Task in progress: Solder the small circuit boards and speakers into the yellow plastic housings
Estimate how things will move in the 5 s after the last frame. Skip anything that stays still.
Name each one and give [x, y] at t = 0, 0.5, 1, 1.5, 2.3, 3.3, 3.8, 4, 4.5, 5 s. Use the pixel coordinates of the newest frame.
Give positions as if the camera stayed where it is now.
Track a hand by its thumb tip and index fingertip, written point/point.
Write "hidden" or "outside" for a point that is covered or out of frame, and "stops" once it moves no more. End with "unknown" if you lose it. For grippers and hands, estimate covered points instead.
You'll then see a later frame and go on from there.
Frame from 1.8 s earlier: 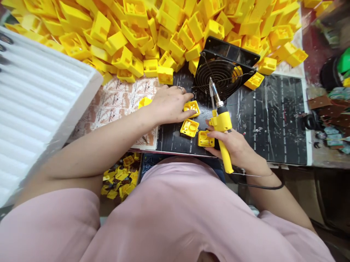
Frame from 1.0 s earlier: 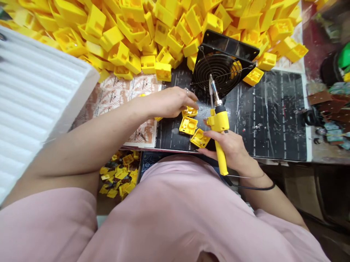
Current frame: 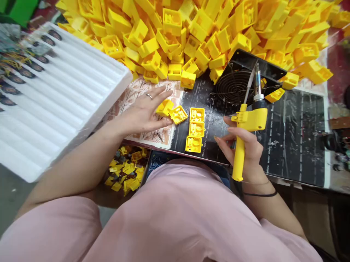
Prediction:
yellow plastic housing: [178, 114] [177, 99] [189, 97] [194, 102] stops
yellow plastic housing: [188, 80] [188, 80] [188, 80] [187, 78] [197, 87] stops
yellow plastic housing: hidden hidden hidden hidden [191, 68] [191, 67] [197, 79] stops
white foam tray of circuit boards: [55, 98] [55, 98] [55, 98] [55, 98] [55, 98] [55, 98] [55, 98] [49, 95] [57, 97] [54, 101]
left hand: [173, 119]/[174, 91] [183, 106]/[169, 92] [194, 98]/[174, 99] [186, 80]/[182, 71] [185, 84]/[188, 85] [191, 78]/[196, 70] [173, 89]/[182, 92] [91, 102]/[96, 104] [7, 165]/[18, 164] [53, 134]/[70, 131]
right hand: [217, 140]/[225, 130] [219, 134]/[220, 128] [219, 134]/[220, 129] [224, 133]/[224, 130] [226, 133]/[226, 131] [225, 135]/[226, 133] [223, 135]/[229, 133] stops

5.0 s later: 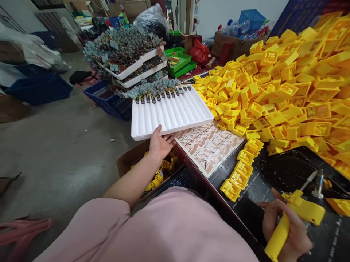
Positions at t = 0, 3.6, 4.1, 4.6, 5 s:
yellow soldering iron: [304, 210] [293, 209] [288, 204] [291, 203] [284, 186]
white foam tray of circuit boards: [170, 111] [162, 104] stops
small circuit board with wired speaker: hidden hidden [193, 83] [243, 114] [244, 171]
small circuit board with wired speaker: hidden hidden [208, 99] [231, 153] [231, 153]
small circuit board with wired speaker: hidden hidden [199, 92] [236, 138] [236, 138]
left hand: [161, 125]/[167, 127] [196, 126]/[202, 121] [200, 92]/[200, 86] [243, 120]/[238, 122] [241, 177]/[233, 173]
right hand: [263, 201]/[270, 201] [263, 201]/[262, 200] [262, 199]/[259, 196] [255, 202]/[262, 196] [240, 189]/[255, 183]

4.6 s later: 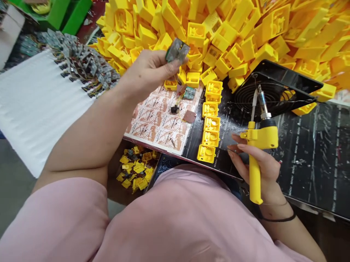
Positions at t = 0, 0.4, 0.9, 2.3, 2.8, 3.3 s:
yellow soldering iron: [261, 138] [251, 128] [262, 124] [240, 140] [279, 171] [277, 174]
small circuit board with wired speaker: [177, 51] [209, 131] [214, 143] [188, 143] [190, 144] [183, 152]
left hand: [181, 62]/[179, 69] [207, 140]/[199, 140] [205, 138]/[212, 131] [205, 132]/[198, 132] [200, 133]/[200, 133] [192, 146]/[193, 148]
right hand: [230, 152]/[234, 146] [211, 153]/[220, 144] [219, 146]/[236, 140] [208, 160]/[214, 151] [278, 198]/[303, 159] [287, 179]/[302, 168]

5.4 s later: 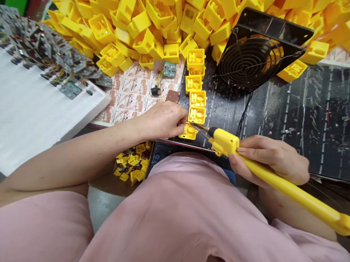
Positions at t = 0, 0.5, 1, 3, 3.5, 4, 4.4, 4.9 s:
yellow soldering iron: hidden [231, 139] [230, 140] hidden [249, 122] [231, 104] [212, 106] [259, 112]
yellow plastic housing: [189, 132] [189, 132] [189, 132] [190, 131] [188, 131] [111, 141] hidden hidden
yellow plastic housing: [197, 115] [197, 115] [197, 115] [197, 115] [197, 115] [196, 115] [192, 122] [193, 122]
small circuit board with wired speaker: [173, 96] [173, 96] [173, 96] [173, 96] [173, 96] [173, 96] [167, 103] hidden
left hand: [179, 124]/[177, 127] [178, 124]/[177, 127] [179, 116]/[179, 118] [179, 129]/[175, 134] [178, 131]/[179, 125] [119, 150]/[129, 132] [172, 100]/[177, 103] [178, 114]/[181, 118]

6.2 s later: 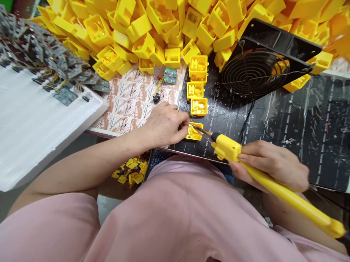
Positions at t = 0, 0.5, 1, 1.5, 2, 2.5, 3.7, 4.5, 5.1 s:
yellow soldering iron: [227, 148] [226, 148] [233, 147] [232, 147] [235, 144] [239, 141] [241, 151] [232, 153] [242, 152]
left hand: [184, 124]/[182, 126] [184, 124]/[181, 126] [184, 124]/[182, 126] [184, 124]/[182, 126] [184, 125]/[182, 126] [187, 126]/[185, 126] [185, 128]/[184, 134] [184, 130]/[182, 136] [184, 130]/[179, 136]
right hand: [229, 158]/[239, 162] [224, 158]/[234, 162] [235, 157]/[247, 158] [233, 156]/[245, 157] unknown

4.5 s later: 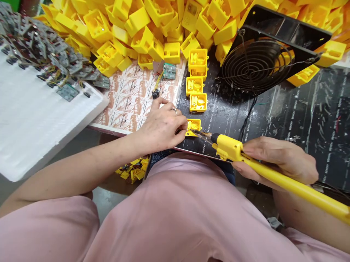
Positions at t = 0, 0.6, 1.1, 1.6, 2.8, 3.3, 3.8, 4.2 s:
yellow soldering iron: [229, 148] [239, 147] [247, 138] [260, 140] [273, 135] [236, 128] [206, 121] [235, 124]
yellow plastic housing: [193, 127] [193, 127] [193, 127] [122, 169] hidden hidden hidden hidden
yellow plastic housing: [198, 103] [198, 103] [198, 103] [198, 103] [198, 103] [198, 103] [185, 136] [183, 137]
small circuit board with wired speaker: [170, 71] [170, 71] [170, 71] [170, 71] hidden [158, 67] [157, 76] [157, 76]
left hand: [182, 126]/[180, 132] [182, 127]/[177, 132] [183, 127]/[183, 124] [160, 154]/[168, 129] [184, 79]/[190, 70] [171, 58]/[158, 60] [146, 120]/[145, 131] [157, 121]/[153, 114]
right hand: [232, 161]/[241, 158] [246, 163]/[245, 163] [244, 150]/[263, 137] [257, 148]/[284, 136] [275, 144]/[300, 134] unknown

